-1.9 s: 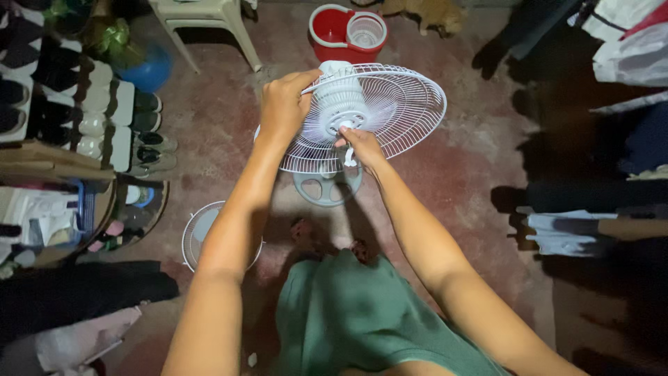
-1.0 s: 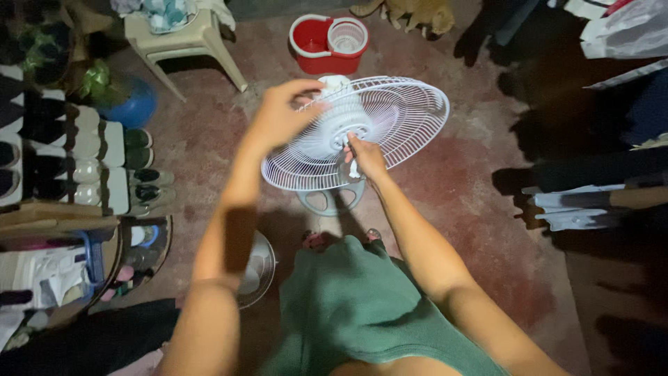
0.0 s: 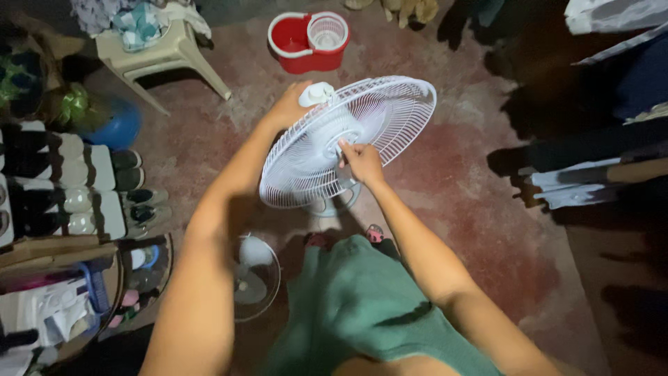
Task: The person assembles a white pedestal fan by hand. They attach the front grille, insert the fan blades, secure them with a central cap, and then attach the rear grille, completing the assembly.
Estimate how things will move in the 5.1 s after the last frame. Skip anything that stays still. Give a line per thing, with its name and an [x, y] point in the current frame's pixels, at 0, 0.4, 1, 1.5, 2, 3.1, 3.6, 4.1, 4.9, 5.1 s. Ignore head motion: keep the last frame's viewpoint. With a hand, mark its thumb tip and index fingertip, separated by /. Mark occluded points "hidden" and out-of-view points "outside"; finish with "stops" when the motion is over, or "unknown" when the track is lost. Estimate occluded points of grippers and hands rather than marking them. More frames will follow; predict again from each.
left hand: [321, 109]/[310, 81] [322, 108]/[311, 85] [304, 110]/[297, 84] [276, 156]/[278, 135] [256, 160]/[256, 146] [254, 159]/[254, 150] [253, 161]/[256, 155] [254, 153]/[256, 148] [262, 153]/[254, 146] [263, 155]/[254, 146]
right hand: [341, 144]/[343, 164] [333, 149]/[346, 160] [333, 148]/[355, 143] [332, 149]/[354, 144] [334, 151]/[350, 145] [337, 142]/[336, 155] [336, 139]/[335, 159] [337, 138]/[335, 156] [336, 140]/[328, 156] [338, 139]/[329, 154]

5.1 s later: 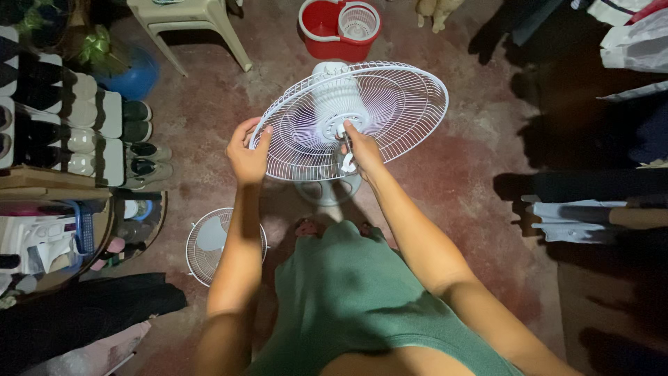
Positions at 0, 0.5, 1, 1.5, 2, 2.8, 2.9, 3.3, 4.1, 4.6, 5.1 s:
white plastic lock nut: [349, 162] [350, 163] [345, 166] [345, 164] [341, 165] [355, 170] [357, 171] [359, 192] [348, 173] [360, 169] [354, 142]
left hand: [269, 129]/[261, 119] [268, 135]/[263, 124] [271, 115]/[270, 106] [293, 88]/[292, 82] [284, 96]/[279, 87] [299, 126]/[250, 85] [295, 133]/[237, 98] [355, 199]/[340, 173] [337, 165]/[346, 177] [350, 182]/[351, 169] [297, 146]/[259, 114]
right hand: [346, 123]/[336, 137] [348, 129]/[338, 139] [346, 129]/[337, 144] [347, 126]/[336, 142] [344, 125]/[335, 139] [369, 128]/[343, 148] [377, 133]/[354, 150] [372, 163]/[350, 175] [360, 180]/[356, 174] [355, 175]/[361, 157] [343, 145]/[365, 143]

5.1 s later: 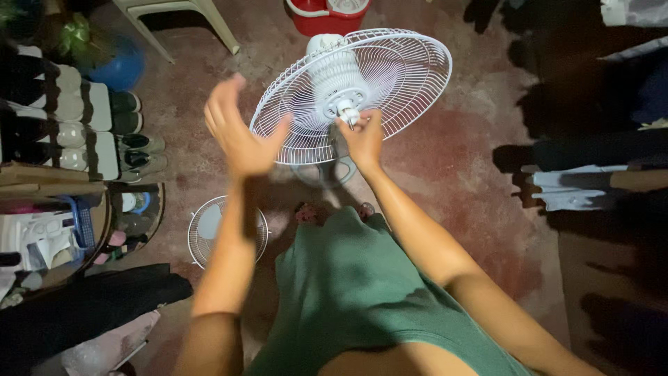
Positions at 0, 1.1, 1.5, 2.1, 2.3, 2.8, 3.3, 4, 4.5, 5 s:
white wire rear fan grille: [351, 97] [351, 97] [351, 97] [351, 97] [351, 97] [351, 97] [344, 90] [340, 82] [341, 78] [345, 79]
white plastic lock nut: [351, 116] [336, 96] [337, 99] [330, 102] [328, 100] [334, 99] [336, 95] [335, 90] stops
left hand: [290, 118]/[248, 85] [318, 66]/[307, 21] [320, 65]/[303, 24] [314, 65]/[299, 26] [314, 66]/[299, 27] [235, 65]/[257, 54] [249, 96]/[249, 86] [247, 79]/[245, 68] stops
right hand: [339, 121]/[362, 117] [324, 94]/[345, 92] [326, 100]/[345, 97] [339, 96]/[328, 118] [318, 99]/[345, 95] [323, 104]/[347, 92] [331, 94]/[342, 103] [325, 91]/[345, 92] [339, 83]/[329, 105] [329, 87]/[336, 102]

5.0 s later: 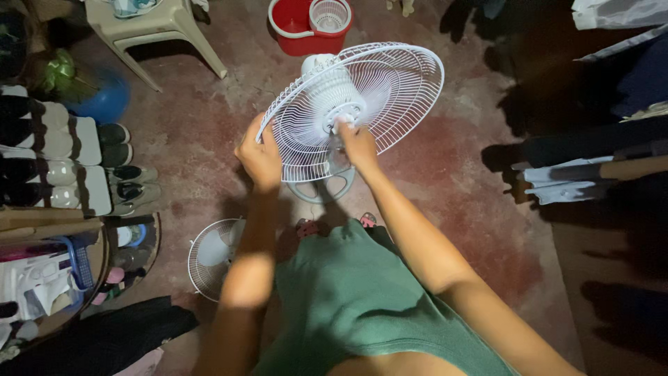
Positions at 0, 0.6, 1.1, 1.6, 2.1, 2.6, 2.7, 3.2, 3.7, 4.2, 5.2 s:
right hand: [339, 123]/[345, 136] [351, 119]/[344, 130] [350, 120]/[341, 129] [353, 118]/[347, 126] [353, 115]/[342, 127] [356, 119]/[342, 125] [348, 114]/[339, 125] [355, 117]/[343, 128] [334, 124]/[350, 131] [338, 127]/[341, 141] [331, 136]/[354, 139]

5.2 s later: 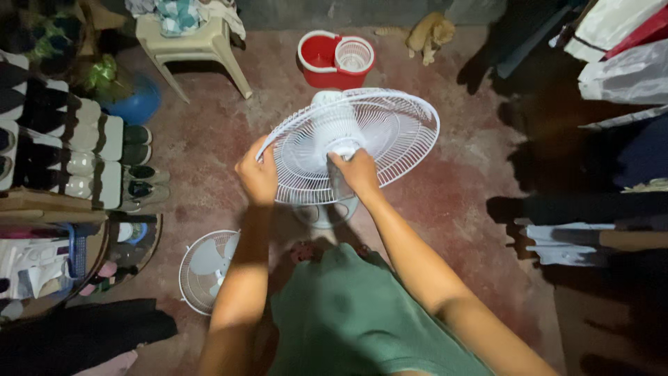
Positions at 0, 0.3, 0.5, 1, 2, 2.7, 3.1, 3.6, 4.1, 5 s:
right hand: [331, 156]/[353, 160] [342, 147]/[337, 167] [356, 146]/[335, 168] [337, 150]/[356, 161] [354, 145]/[339, 167] [357, 147]/[336, 167] [343, 152]/[352, 165] [360, 152]/[332, 167] [341, 150]/[355, 163] [346, 150]/[352, 162]

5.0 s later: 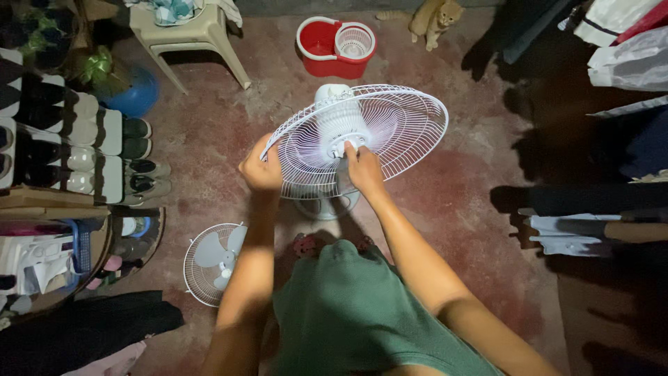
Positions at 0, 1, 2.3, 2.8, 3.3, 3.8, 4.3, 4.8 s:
white wire rear fan grille: [355, 140] [352, 139] [334, 151] [337, 149] [336, 148] [337, 146] [336, 149] [341, 151]
white plastic lock nut: [350, 145] [345, 145] [340, 154] stops
left hand: [274, 140]/[271, 133] [272, 141]/[271, 133] [327, 150]/[351, 155] [327, 146]/[347, 152] [328, 148]/[343, 153] [333, 147]/[342, 158] [330, 145]/[345, 154] [336, 145]/[346, 153]
right hand: [349, 144]/[355, 155] [353, 140]/[345, 164] [381, 103]/[378, 89] [373, 104]/[372, 94] [374, 109]/[373, 96] stops

